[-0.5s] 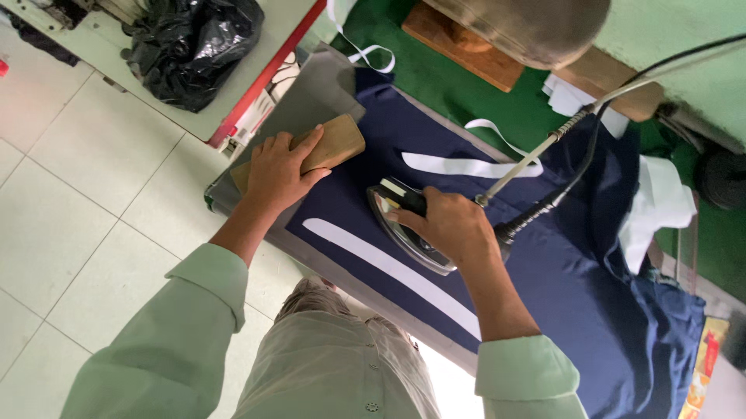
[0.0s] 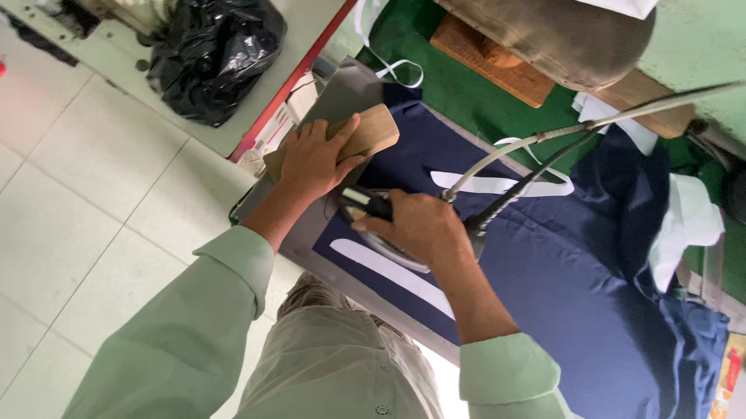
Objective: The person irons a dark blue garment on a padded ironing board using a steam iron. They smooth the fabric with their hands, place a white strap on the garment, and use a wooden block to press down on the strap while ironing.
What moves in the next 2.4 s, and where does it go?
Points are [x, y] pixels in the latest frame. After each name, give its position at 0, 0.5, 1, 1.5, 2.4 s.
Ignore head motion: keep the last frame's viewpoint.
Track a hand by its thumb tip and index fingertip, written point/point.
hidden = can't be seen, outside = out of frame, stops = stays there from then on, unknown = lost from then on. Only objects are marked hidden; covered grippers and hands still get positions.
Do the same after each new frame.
steam iron: [390, 230] [435, 233] [522, 268] [516, 266] [498, 206]
white fabric strap: [525, 187] [525, 187] [525, 187] [530, 189] [406, 131]
left hand: [362, 156]/[354, 118] [377, 146]/[374, 106] [449, 192]/[475, 173] [467, 195]/[466, 183] [325, 178]/[320, 170]
right hand: [359, 227]/[393, 214] [411, 219]/[446, 220] [516, 249]/[542, 260] [502, 259]/[530, 256] [480, 185]/[512, 186]

